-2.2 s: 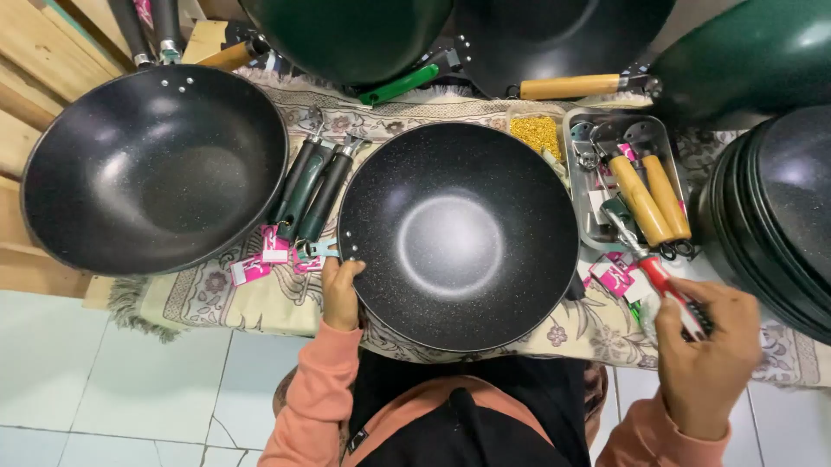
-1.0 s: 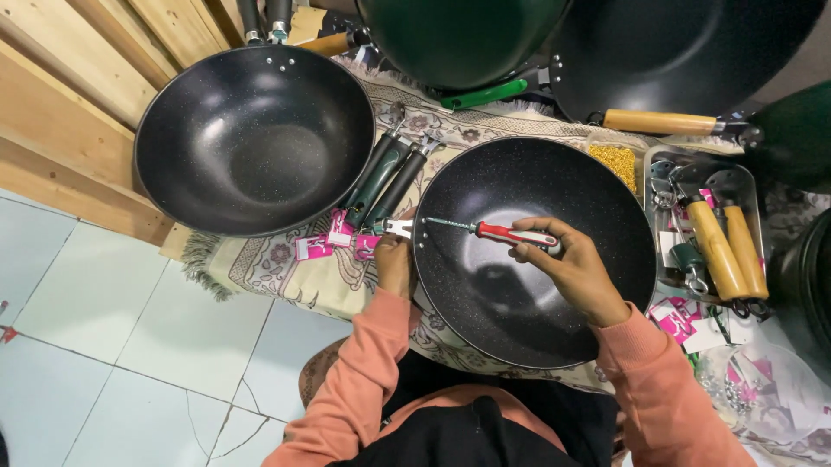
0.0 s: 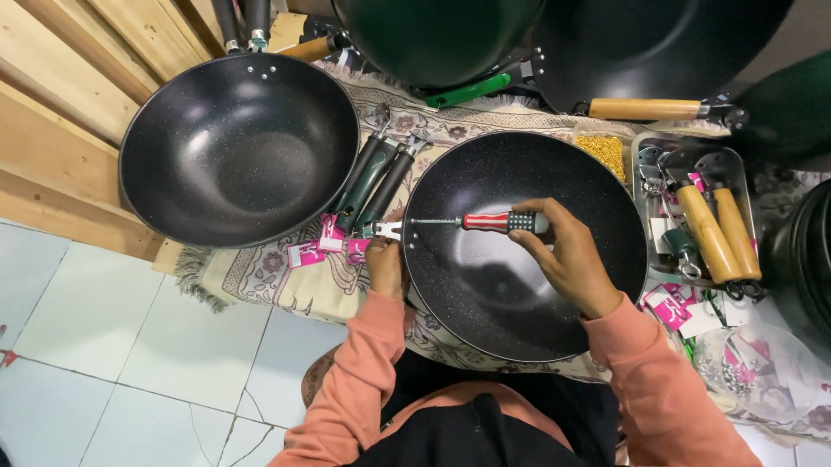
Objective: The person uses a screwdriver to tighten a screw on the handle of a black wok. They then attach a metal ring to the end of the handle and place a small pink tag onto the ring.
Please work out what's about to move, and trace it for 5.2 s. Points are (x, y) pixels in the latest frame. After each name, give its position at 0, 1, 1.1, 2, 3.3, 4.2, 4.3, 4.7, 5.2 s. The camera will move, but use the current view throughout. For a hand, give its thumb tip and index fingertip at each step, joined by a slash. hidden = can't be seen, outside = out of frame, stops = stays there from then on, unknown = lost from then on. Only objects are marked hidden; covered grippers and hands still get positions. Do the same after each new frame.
flag-patterned screwdriver: (482, 222) (479, 228) (481, 226) (488, 240) (483, 234) stops
left hand: (403, 228)/(398, 211) (406, 226)/(400, 210) (407, 226)/(402, 210) (403, 245)/(401, 245) stops
right hand: (516, 232)/(516, 207) (508, 242)/(512, 214) (511, 232)/(516, 220) (519, 251)/(517, 231) (525, 248)/(518, 219) (520, 250)/(525, 209) (520, 251)/(521, 218) (522, 234)/(525, 222) (511, 244)/(519, 223)

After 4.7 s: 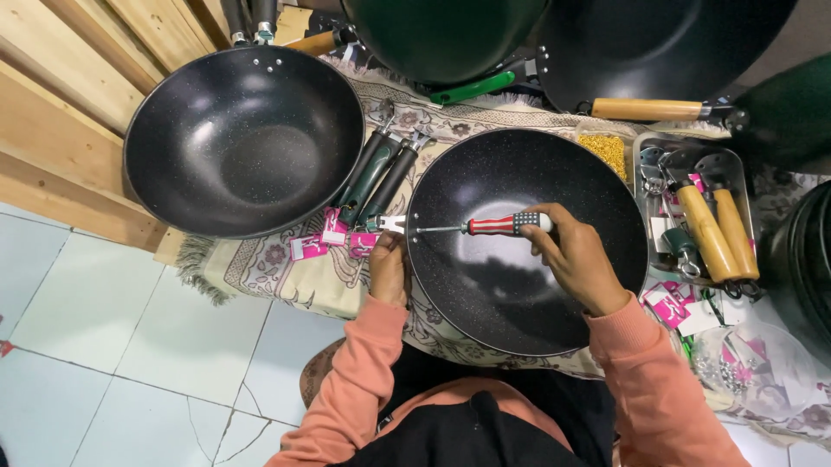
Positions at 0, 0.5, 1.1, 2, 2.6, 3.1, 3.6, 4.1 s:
right hand: (525, 228)/(528, 216) (514, 238)/(522, 217) (520, 244)/(521, 230) (527, 236)/(522, 219) (528, 241)/(527, 210) (530, 238)/(530, 208) (524, 240)/(526, 200) (522, 250)/(520, 210)

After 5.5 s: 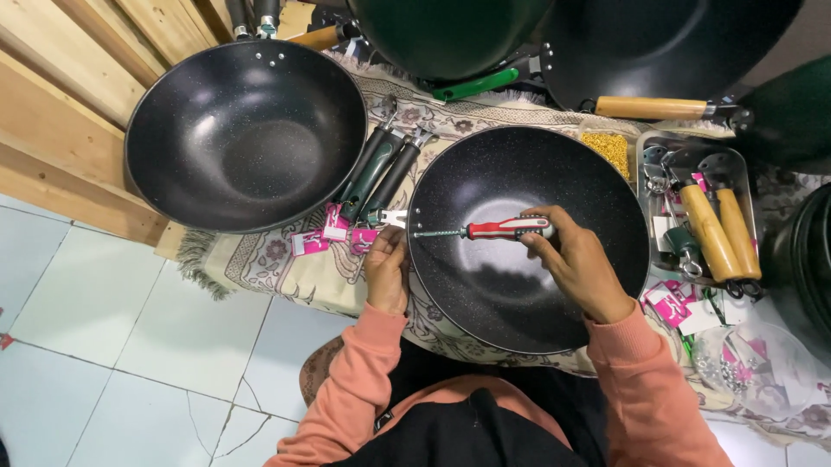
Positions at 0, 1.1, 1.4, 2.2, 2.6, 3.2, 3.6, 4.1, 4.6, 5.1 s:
flag-patterned screwdriver: (486, 231) (486, 238) (485, 236) (485, 239) (488, 241) (484, 239) (483, 241) (485, 247) (491, 247) (563, 241)
left hand: (406, 239)/(398, 227) (403, 239)/(397, 228) (403, 239)/(395, 227) (401, 241)/(395, 231) (397, 243)/(393, 231) (397, 244)/(393, 232) (397, 245)/(393, 232) (394, 245)/(391, 232) (397, 240)/(395, 232) (399, 229)/(405, 202)
right hand: (525, 237)/(526, 217) (522, 239)/(517, 237) (521, 252)/(519, 224) (517, 238)/(518, 238) (513, 245)/(519, 237) (511, 249)/(516, 231) (510, 252)/(515, 234) (511, 252)/(514, 245) (513, 256)/(521, 237) (587, 267)/(585, 238)

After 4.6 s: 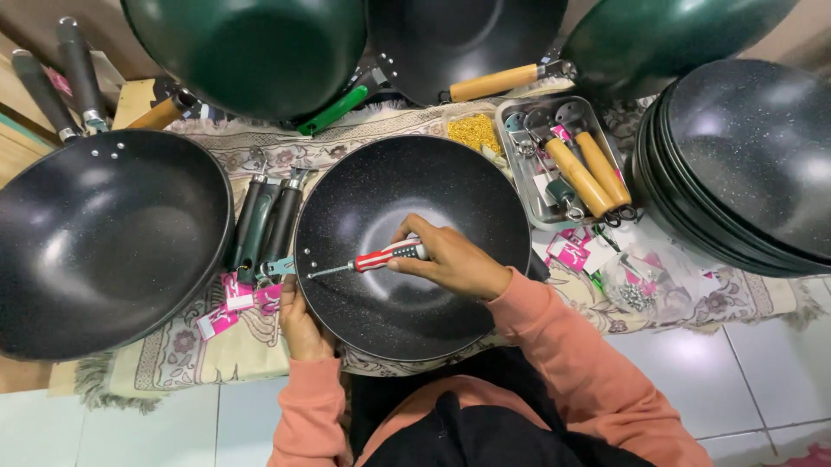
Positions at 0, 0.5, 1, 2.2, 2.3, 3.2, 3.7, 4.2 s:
black speckled wok: (413, 248) (412, 245) (392, 245) (381, 228) (376, 222) (360, 190) stops
flag-patterned screwdriver: (371, 262) (430, 235) (558, 178) (532, 185) stops
black handle grip: (538, 266) (538, 266) (538, 266) (508, 237) (506, 235) (515, 257) (498, 229) (515, 261)
left hand: (300, 283)/(295, 275) (292, 272)/(292, 244) (326, 328)/(281, 303) (449, 312)/(464, 283) (453, 299)/(464, 269) (452, 275)/(472, 262) (449, 286)/(447, 265) (463, 268)/(465, 265)
right hand: (395, 263)/(399, 243) (458, 251)/(450, 225) (572, 206)/(576, 182) (514, 256)/(518, 230) (516, 256)/(519, 230) (527, 275)/(525, 246) (501, 248)/(512, 220) (512, 286)/(537, 251)

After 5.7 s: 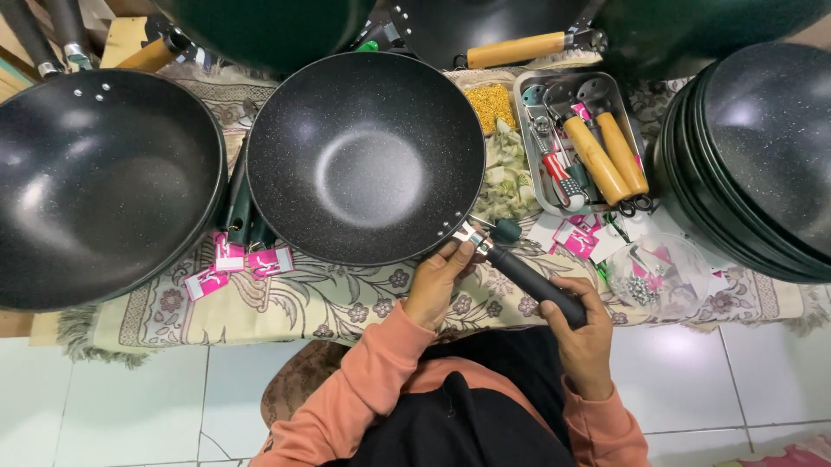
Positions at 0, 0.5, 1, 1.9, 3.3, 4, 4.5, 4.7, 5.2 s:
black handle grip: (534, 284) (535, 282) (521, 276) (516, 279) (530, 255) stops
green end cap with ring bolt: (506, 231) (506, 231) (506, 231) (500, 231) (685, 347) (599, 293) stops
left hand: (469, 248)/(478, 235) (468, 248)/(477, 245) (469, 251)/(476, 242) (488, 260)/(490, 264) (494, 244)/(503, 243) (494, 238)/(496, 241) (551, 282)/(544, 268) (561, 272)/(555, 264) (563, 272)/(558, 267)
right hand: (545, 308)/(554, 283) (540, 304)/(557, 283) (520, 298)/(537, 276) (490, 244)/(501, 210) (686, 350)/(679, 325) (583, 291)/(587, 264) (576, 295)/(585, 268) stops

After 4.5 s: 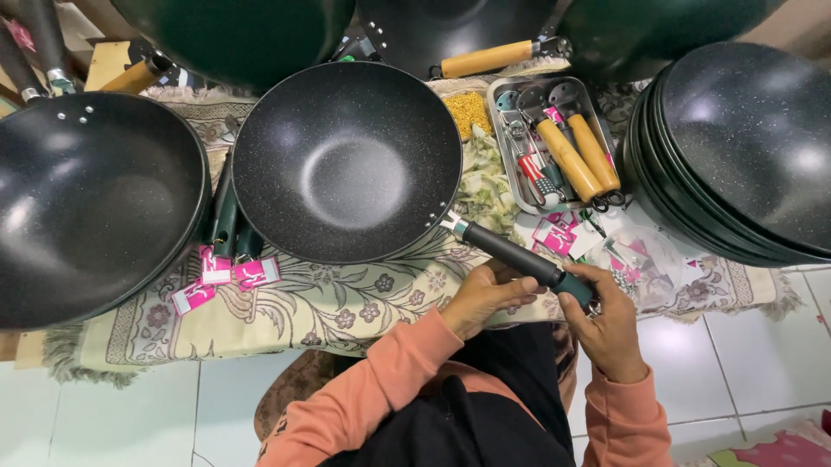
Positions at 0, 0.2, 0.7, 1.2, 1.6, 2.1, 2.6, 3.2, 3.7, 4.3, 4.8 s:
left hand: (535, 281)/(529, 268) (543, 270)/(539, 264) (545, 271)/(541, 267) (569, 300)/(551, 253) (556, 298)/(547, 253) (556, 299)/(549, 255) (543, 276)/(551, 257) (546, 276)/(553, 261) (561, 298)/(549, 247) stops
right hand: (560, 292)/(566, 266) (562, 292)/(569, 266) (556, 293)/(565, 265) (553, 297)/(563, 268) (576, 314)/(595, 290) (593, 310)/(597, 280) (601, 302)/(585, 280) (609, 300)/(594, 279) (608, 300)/(589, 272) (604, 305)/(616, 304) (601, 303)/(611, 305)

